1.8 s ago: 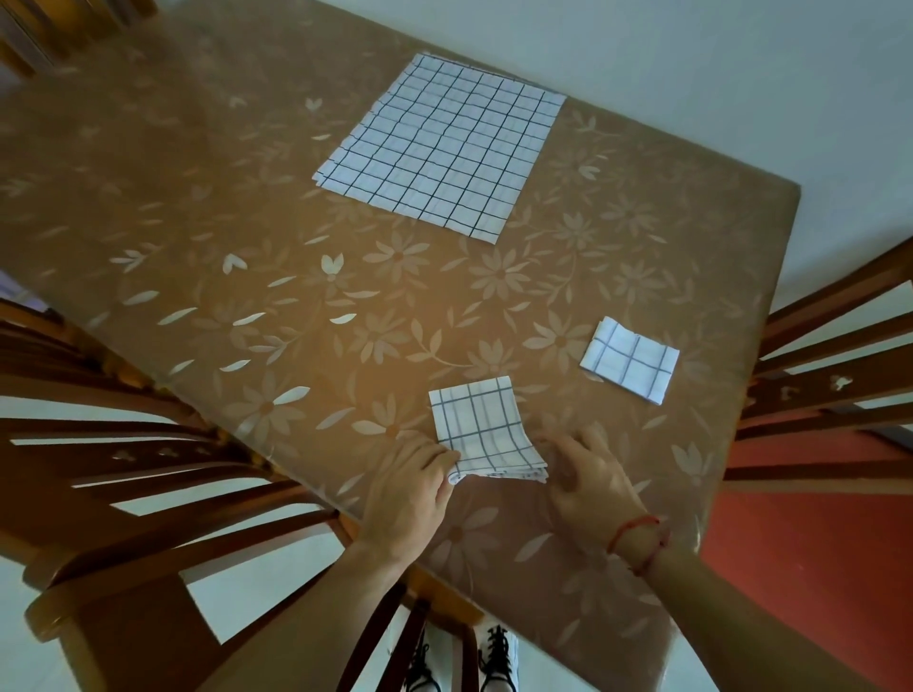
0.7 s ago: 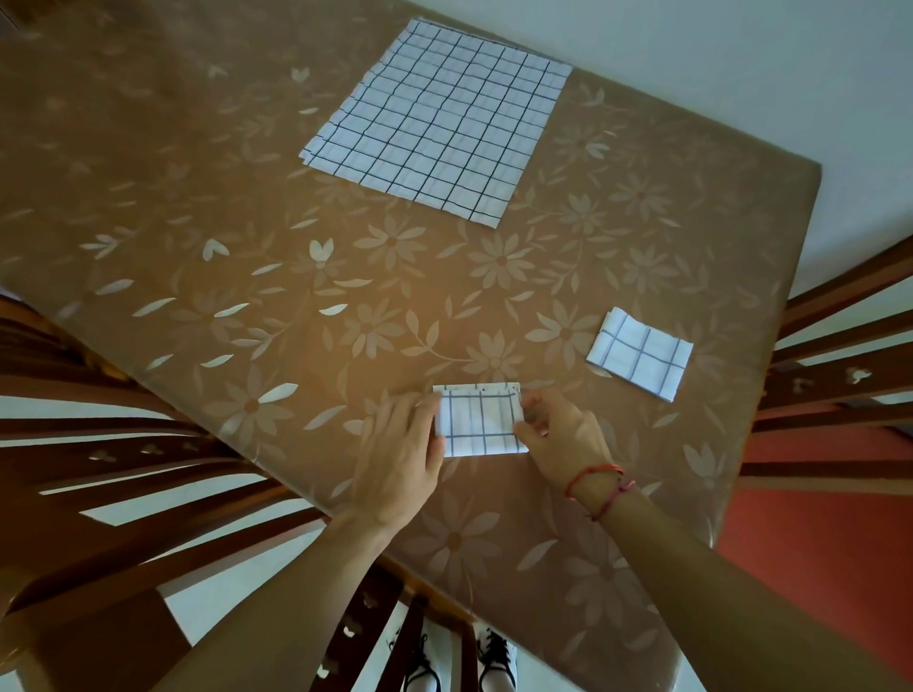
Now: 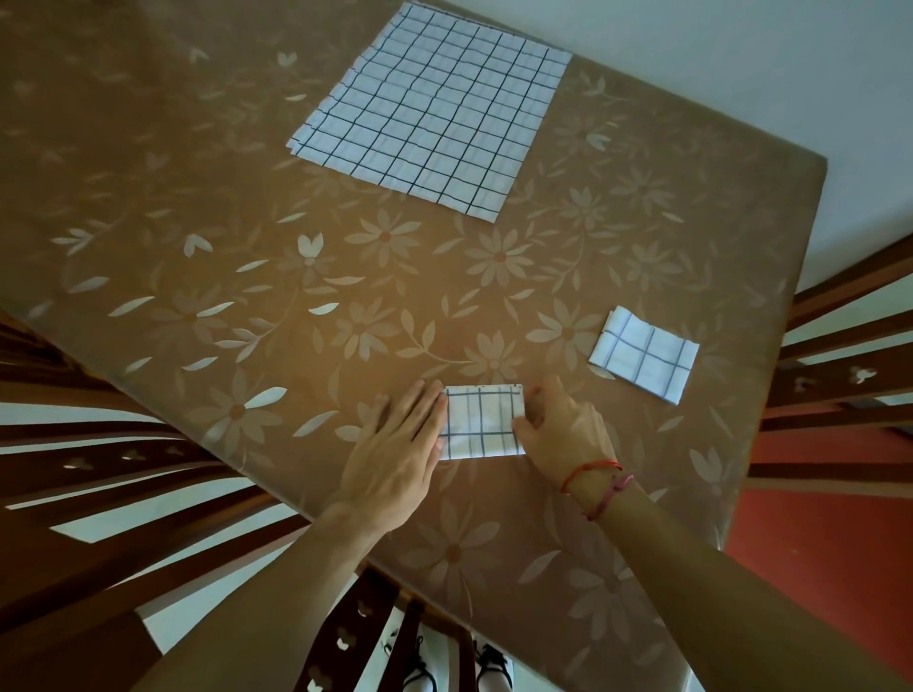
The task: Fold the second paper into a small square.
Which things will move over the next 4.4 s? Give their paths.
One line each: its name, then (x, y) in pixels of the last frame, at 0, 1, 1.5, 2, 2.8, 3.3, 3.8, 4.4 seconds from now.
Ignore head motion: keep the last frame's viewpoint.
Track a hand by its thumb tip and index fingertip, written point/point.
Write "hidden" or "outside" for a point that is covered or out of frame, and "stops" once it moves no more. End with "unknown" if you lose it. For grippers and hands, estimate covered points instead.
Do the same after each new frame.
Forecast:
white checked paper: (481, 421) (476, 421) (473, 422) (462, 431) (384, 411) (355, 394) (378, 390) (394, 390)
left hand: (435, 435)/(436, 395) (437, 441)/(434, 394) (439, 439)/(439, 394) (433, 414)/(464, 374) (324, 417)/(320, 402) (303, 380)/(308, 371) (333, 376)/(335, 367) (356, 363)/(361, 364)
right hand: (522, 414)/(531, 401) (457, 435)/(468, 382) (485, 437)/(500, 381) (485, 414)/(483, 363) (403, 418)/(399, 414) (372, 415)/(372, 416) (386, 410)/(385, 409) (404, 406)/(408, 404)

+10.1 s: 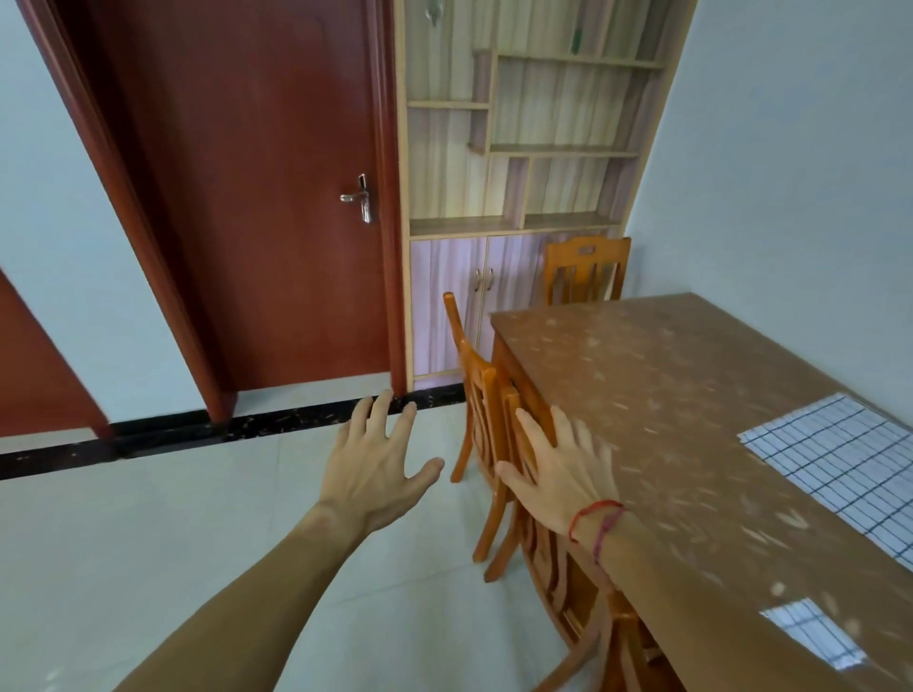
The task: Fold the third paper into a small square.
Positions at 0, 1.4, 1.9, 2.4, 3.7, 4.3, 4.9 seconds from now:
white checked paper: (860, 469) (860, 469) (860, 469) (860, 469) (853, 476) (771, 462) (711, 443)
left hand: (439, 455)/(407, 405) (695, 367)/(693, 348) unknown
right hand: (502, 456)/(523, 403) (744, 397)/(794, 396) unknown

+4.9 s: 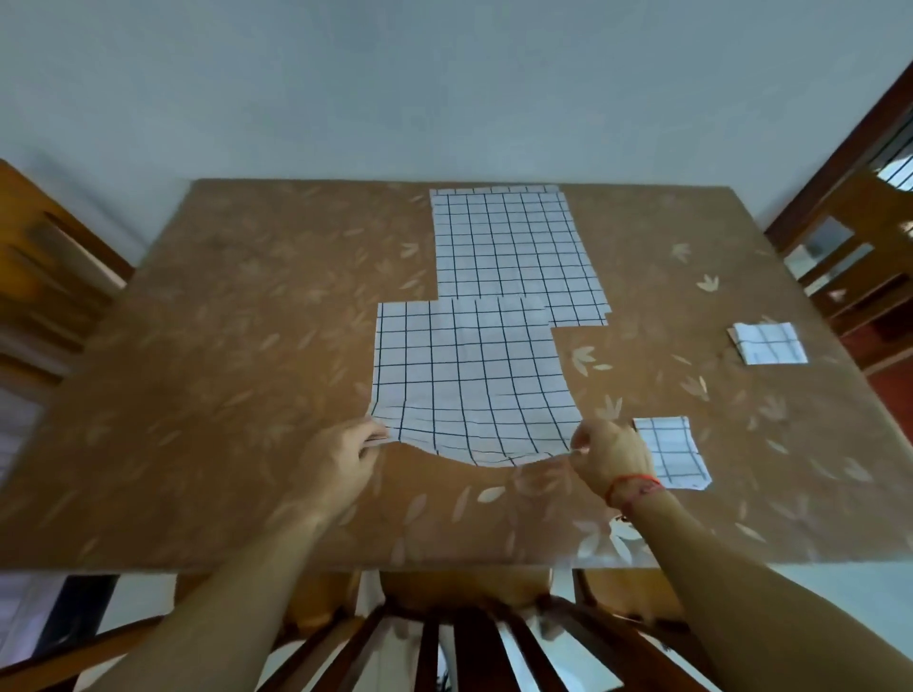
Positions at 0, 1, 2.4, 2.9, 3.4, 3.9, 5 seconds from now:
white checked paper: (469, 380) (455, 421) (454, 402) stops
left hand: (374, 443)/(387, 435) (349, 398)/(337, 418) (453, 476)/(449, 452) (437, 493)/(429, 462) (381, 493)/(366, 467) (378, 494)/(366, 465) (427, 480)/(422, 453)
right hand: (576, 456)/(570, 448) (548, 416)/(553, 415) (478, 456)/(482, 429) (457, 494)/(467, 474) (389, 508)/(405, 469) (436, 511)/(453, 479) (545, 415)/(553, 421)

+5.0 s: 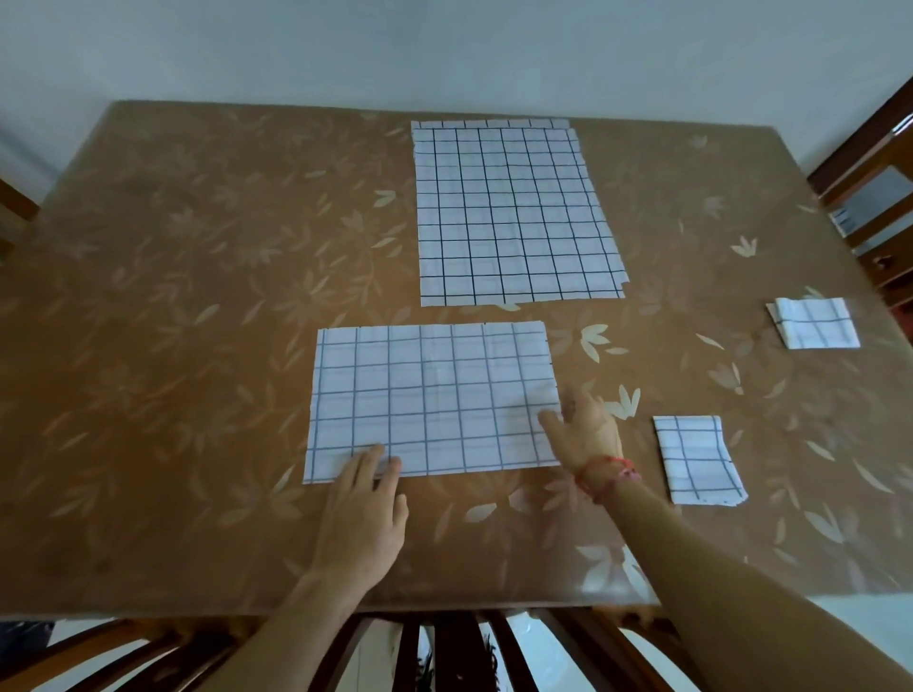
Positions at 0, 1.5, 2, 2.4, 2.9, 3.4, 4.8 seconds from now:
white checked paper: (434, 399) (472, 431) (468, 428) (465, 427) (461, 425) stops
left hand: (401, 496)/(396, 461) (445, 535)/(440, 458) unknown
right hand: (549, 418)/(558, 425) (523, 479)/(524, 476) unknown

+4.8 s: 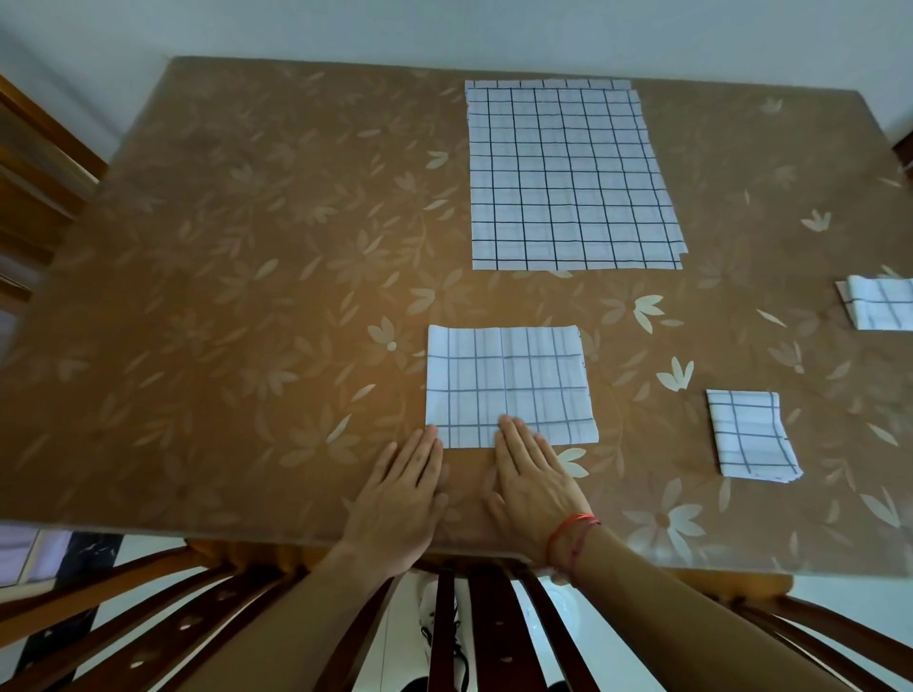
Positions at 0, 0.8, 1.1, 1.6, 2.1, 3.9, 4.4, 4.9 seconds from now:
white checked paper: (509, 385) (507, 388) (508, 387) (510, 385) (511, 382) (518, 439) (518, 446) (512, 422)
left hand: (443, 486)/(434, 442) (439, 481)/(433, 438) (447, 459)/(442, 433) (475, 444)/(472, 414) (471, 443)/(471, 412) (446, 482)/(459, 454) (455, 467)/(462, 465) (454, 457)/(454, 462)
right hand: (492, 485)/(507, 448) (561, 494)/(586, 442) (571, 480)/(586, 437) (585, 380)/(591, 369) (558, 364)/(568, 374) unknown

